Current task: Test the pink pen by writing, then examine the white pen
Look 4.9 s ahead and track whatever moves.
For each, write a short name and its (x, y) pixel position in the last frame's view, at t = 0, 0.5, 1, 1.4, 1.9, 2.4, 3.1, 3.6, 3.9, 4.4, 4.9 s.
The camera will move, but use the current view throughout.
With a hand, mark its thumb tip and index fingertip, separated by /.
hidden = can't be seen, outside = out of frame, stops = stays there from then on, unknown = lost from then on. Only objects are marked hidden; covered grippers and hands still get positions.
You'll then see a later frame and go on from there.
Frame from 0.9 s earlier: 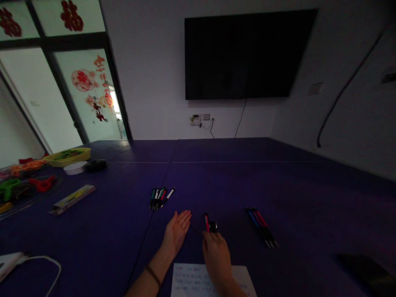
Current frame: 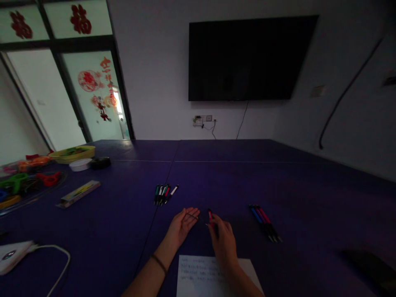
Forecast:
pink pen barrel: (210, 215) (210, 215) (210, 215) (210, 215) (210, 215) (210, 215) (210, 215) (211, 219) (210, 223) (200, 212) (197, 213)
thin ink refill: (192, 215) (188, 211) (189, 211) (193, 215) (194, 215) (199, 220) (213, 217) hidden hidden hidden (211, 213)
left hand: (186, 209)/(191, 209) (179, 208)/(184, 205) (180, 208)/(185, 205) (183, 208)/(189, 207) (186, 209)/(192, 209) (193, 213)/(199, 214) (193, 209)/(192, 202) (206, 218)/(208, 211) (207, 221)/(210, 217) (196, 214)/(198, 212) (193, 218)/(192, 213)
right hand: (211, 225)/(210, 216) (206, 231)/(201, 227) (210, 228)/(206, 219) (210, 224)/(211, 217) (209, 225)/(210, 219) (207, 227)/(207, 223) (225, 223)/(223, 220) (222, 236)/(216, 230) (219, 237)/(216, 232) (216, 222)/(212, 220) (215, 220)/(210, 221)

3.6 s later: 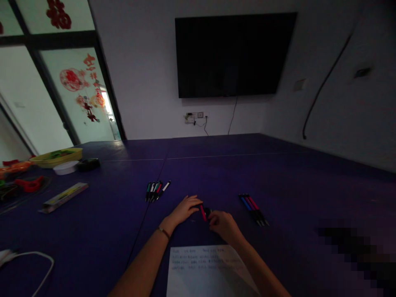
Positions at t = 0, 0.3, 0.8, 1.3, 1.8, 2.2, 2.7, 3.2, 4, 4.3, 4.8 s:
pink pen barrel: (203, 212) (202, 216) (192, 206) (190, 207) (192, 214) (192, 216) (184, 201) (182, 201) (183, 205) (186, 208) (178, 205)
thin ink refill: hidden hidden hidden (203, 207) (203, 215) hidden hidden hidden hidden hidden hidden
left hand: (198, 212)/(199, 205) (199, 215)/(202, 211) (188, 208)/(190, 206) (185, 213)/(185, 208) (188, 218)/(187, 212) (188, 219)/(188, 214) (180, 209)/(178, 204) (176, 205)/(174, 201) (178, 206)/(178, 199) (187, 209)/(188, 208) (179, 206)/(180, 205)
right hand: (215, 228)/(208, 223) (212, 229)/(208, 224) (209, 215)/(204, 213) (207, 213)/(203, 214) (202, 215)/(199, 213) (202, 217)/(199, 213) (214, 227)/(214, 226) (214, 215)/(213, 219) (210, 217)/(210, 218) (207, 216)/(207, 217) (211, 216)/(210, 215)

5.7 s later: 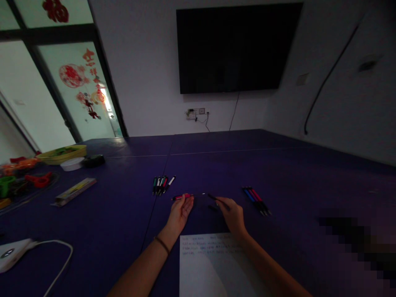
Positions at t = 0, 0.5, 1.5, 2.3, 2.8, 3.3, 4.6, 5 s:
pink pen barrel: (184, 196) (188, 198) (180, 196) (188, 197) (193, 202) (195, 204) (193, 201) (192, 202)
black pen inner tube: (211, 196) (210, 200) (193, 194) (200, 200) hidden hidden hidden hidden
black pen grip sleeve: (212, 208) (212, 208) (208, 224) (210, 201) (210, 206) (210, 210) (207, 206) (207, 205)
left hand: (185, 196)/(187, 198) (189, 197)/(190, 198) (183, 195)/(184, 196) (191, 198)/(192, 199) (197, 203)/(199, 203) (200, 207)/(202, 206) (196, 202)/(197, 204) (197, 203)/(198, 204)
right hand: (218, 202)/(215, 200) (216, 203)/(211, 201) (204, 224)/(206, 226) (212, 205)/(212, 202) (210, 209)/(208, 206) (208, 209)/(205, 212) (208, 210)/(208, 201) (211, 204)/(212, 216)

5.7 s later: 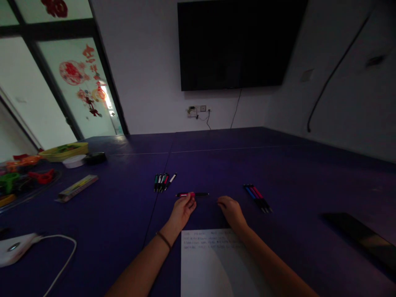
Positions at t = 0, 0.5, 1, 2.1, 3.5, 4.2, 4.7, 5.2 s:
right hand: (219, 203)/(214, 204) (219, 202)/(215, 197) (224, 225)/(221, 216) (214, 202)/(215, 201) (215, 200)/(214, 204) (214, 203)/(213, 203) stops

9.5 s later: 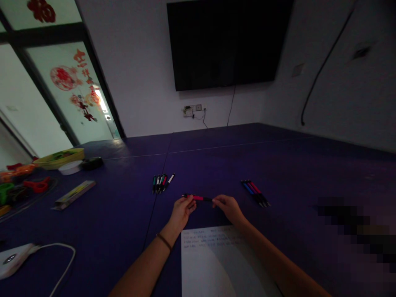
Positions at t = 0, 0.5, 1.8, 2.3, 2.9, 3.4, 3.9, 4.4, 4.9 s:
pink pen barrel: (195, 197) (193, 194) (204, 204) (205, 206) (207, 206) (207, 202) (207, 202) (206, 201) (208, 204)
black pen grip sleeve: (208, 200) (206, 194) (208, 221) (207, 223) (208, 221) (205, 216) (204, 217) (203, 217) (207, 225)
silver pen tip cone: (214, 201) (213, 194) (209, 231) (208, 233) (209, 230) (204, 226) (203, 225) (201, 225) (206, 234)
left hand: (194, 197)/(191, 199) (190, 195)/(189, 198) (207, 209)/(208, 214) (198, 198)/(208, 213) (193, 195)/(209, 212) (190, 194)/(207, 205) (189, 194)/(206, 204) (205, 213)/(208, 204) (210, 220)/(212, 210)
right hand: (213, 200)/(214, 207) (215, 197)/(215, 193) (218, 190)/(206, 196) (215, 197)/(207, 198) (217, 195)/(209, 197) (221, 192)/(210, 194) (221, 192)/(210, 194) (214, 201)/(209, 194) (211, 204)/(209, 189)

